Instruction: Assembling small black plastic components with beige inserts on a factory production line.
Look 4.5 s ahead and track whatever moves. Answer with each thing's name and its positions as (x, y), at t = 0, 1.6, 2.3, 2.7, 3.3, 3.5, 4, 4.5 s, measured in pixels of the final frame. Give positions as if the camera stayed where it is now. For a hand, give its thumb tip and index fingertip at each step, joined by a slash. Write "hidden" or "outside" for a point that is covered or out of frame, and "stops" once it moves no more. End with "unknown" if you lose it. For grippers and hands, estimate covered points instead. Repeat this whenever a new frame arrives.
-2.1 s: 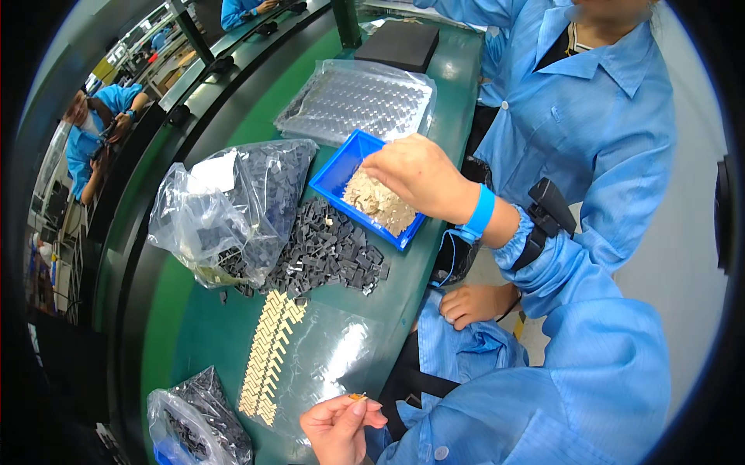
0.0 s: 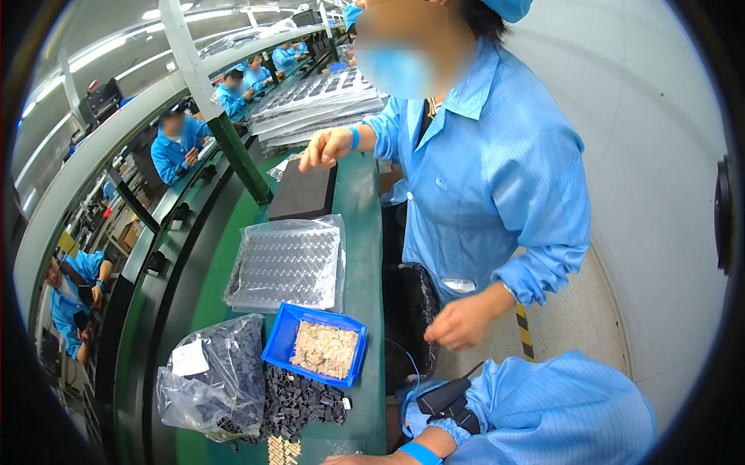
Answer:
beige backing paper scrap: hidden outside (255, 356) hidden hidden hidden hidden hidden
right hand: outside outside (296, 341)/(301, 335) (312, 406)/(308, 402) outside outside outside outside

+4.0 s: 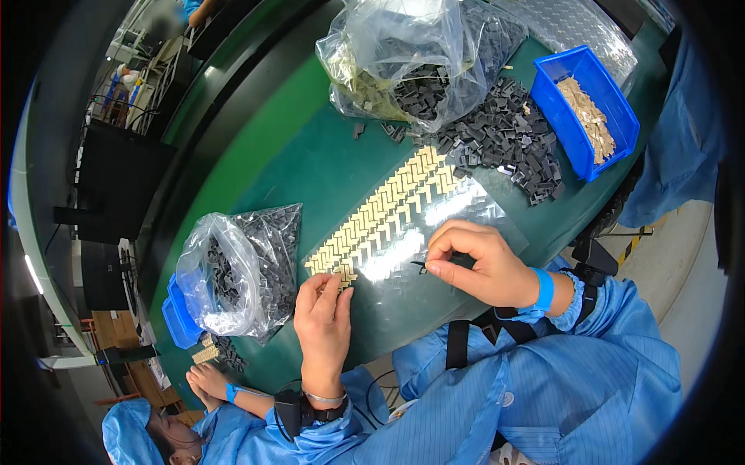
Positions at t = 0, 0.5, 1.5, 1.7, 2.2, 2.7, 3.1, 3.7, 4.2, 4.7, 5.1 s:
black adhesive strip with gold backing: (420, 266) (432, 276) (486, 285) (472, 297) (473, 295) (468, 295) (466, 294) (465, 294) (465, 295) (462, 273) hidden
small black plastic piece: hidden hidden (432, 342) (446, 322) (461, 307) (462, 308) (460, 307) (461, 306) (460, 303) (459, 282) hidden
left hand: (343, 293)/(336, 277) (311, 240)/(307, 223) (440, 356)/(445, 321) (458, 338)/(453, 305) (456, 321)/(457, 288) (459, 321)/(457, 292) (459, 321)/(458, 292) (457, 319)/(453, 292) (451, 316)/(451, 292) (441, 298)/(445, 281) (408, 288)/(409, 266)
right hand: (434, 269)/(435, 265) (442, 277)/(444, 272) (491, 312)/(501, 276) (480, 327)/(486, 292) (482, 309)/(486, 298) (477, 310)/(482, 301) (475, 307)/(483, 300) (471, 307)/(486, 301) (467, 308)/(482, 303) (466, 295)/(475, 289) (449, 302)/(447, 296)

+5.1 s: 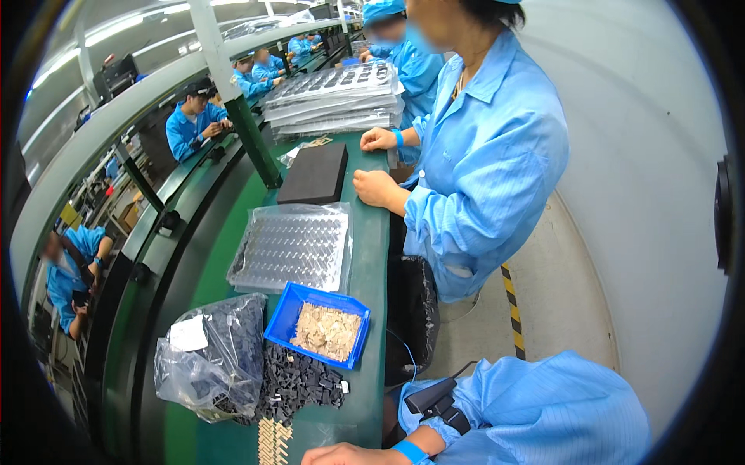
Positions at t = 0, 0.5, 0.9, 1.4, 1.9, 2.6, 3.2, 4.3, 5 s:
right hand: outside outside outside outside/(340, 460) outside outside outside outside outside

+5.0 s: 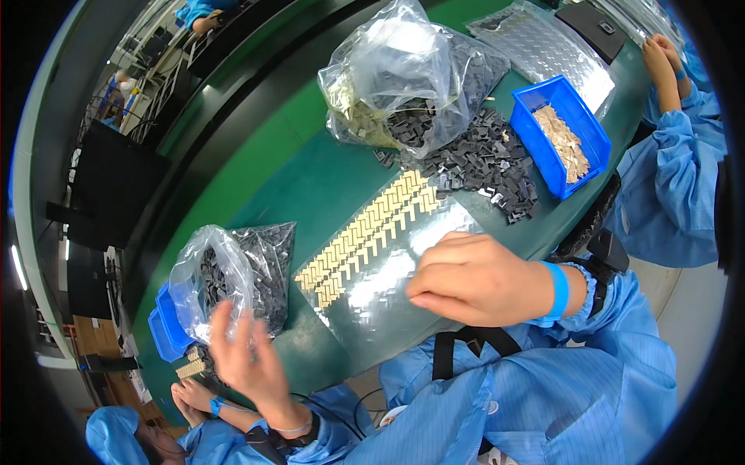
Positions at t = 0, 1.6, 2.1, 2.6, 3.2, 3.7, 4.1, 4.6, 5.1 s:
black adhesive strip with gold backing: hidden hidden (446, 366) (447, 325) (449, 323) (444, 322) (441, 319) (437, 315) (442, 325)
left hand: (258, 325)/(243, 308) (335, 306)/(323, 277) (429, 362)/(452, 351) (441, 333)/(449, 325) (443, 332)/(449, 320) (440, 330)/(445, 320) stops
right hand: (421, 300)/(421, 295) (353, 297)/(346, 287) (466, 360)/(458, 353) (470, 333)/(463, 326) (461, 319)/(463, 316) (460, 322)/(463, 317) (458, 327)/(465, 318) (459, 323)/(462, 314) (453, 322)/(461, 320)

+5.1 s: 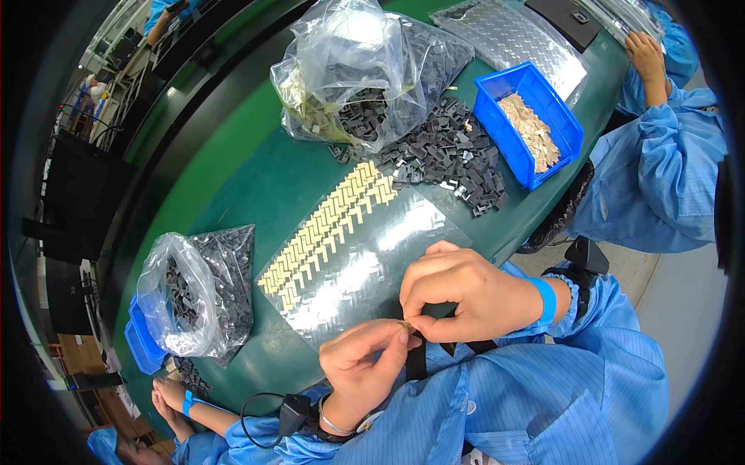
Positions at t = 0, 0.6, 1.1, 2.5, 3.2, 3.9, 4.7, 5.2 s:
black adhesive strip with gold backing: (407, 327) (400, 322) (410, 304) (410, 302) (416, 315) (423, 330) (559, 195) (542, 201)
left hand: (404, 332)/(406, 324) (395, 331)/(402, 322) (403, 318)/(415, 309) (410, 316)/(405, 303) (377, 331)/(366, 315) (401, 346)/(417, 346) (498, 224)/(500, 200) (473, 236)/(484, 211)
right hand: (419, 324)/(427, 322) (527, 137)/(536, 144) (481, 227)/(473, 211) (420, 309)/(417, 303) (559, 112)/(557, 112) (435, 330)/(433, 321) (563, 206)/(566, 200) (548, 209)/(549, 204)

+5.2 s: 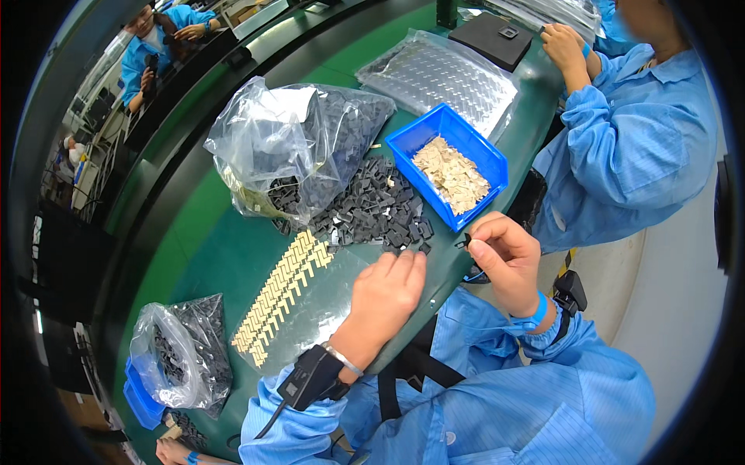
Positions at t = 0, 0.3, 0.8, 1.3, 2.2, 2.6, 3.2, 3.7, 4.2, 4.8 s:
black adhesive strip with gold backing: (464, 242) (441, 246) (406, 111) (409, 37) (394, 108) (389, 113) (392, 113) (391, 108) (401, 96) (407, 90)
small black plastic piece: hidden (356, 284) (360, 377) (346, 420) hidden hidden hidden hidden hidden hidden
left hand: (413, 282)/(419, 258) (353, 288)/(352, 268) (351, 381)/(356, 364) (334, 416)/(343, 411) (376, 200)/(388, 189) (374, 203)/(375, 199) (370, 204)/(374, 197) (381, 166)/(384, 159) (413, 156)/(420, 146) (411, 139)/(409, 128)
right hand: (471, 248)/(472, 243) (445, 267)/(449, 250) (436, 157)/(427, 118) (445, 87)/(424, 41) (433, 129)/(407, 106) (428, 128)/(408, 110) (431, 129)/(410, 109) (430, 127)/(411, 108) (436, 119)/(415, 97) (440, 117)/(422, 92)

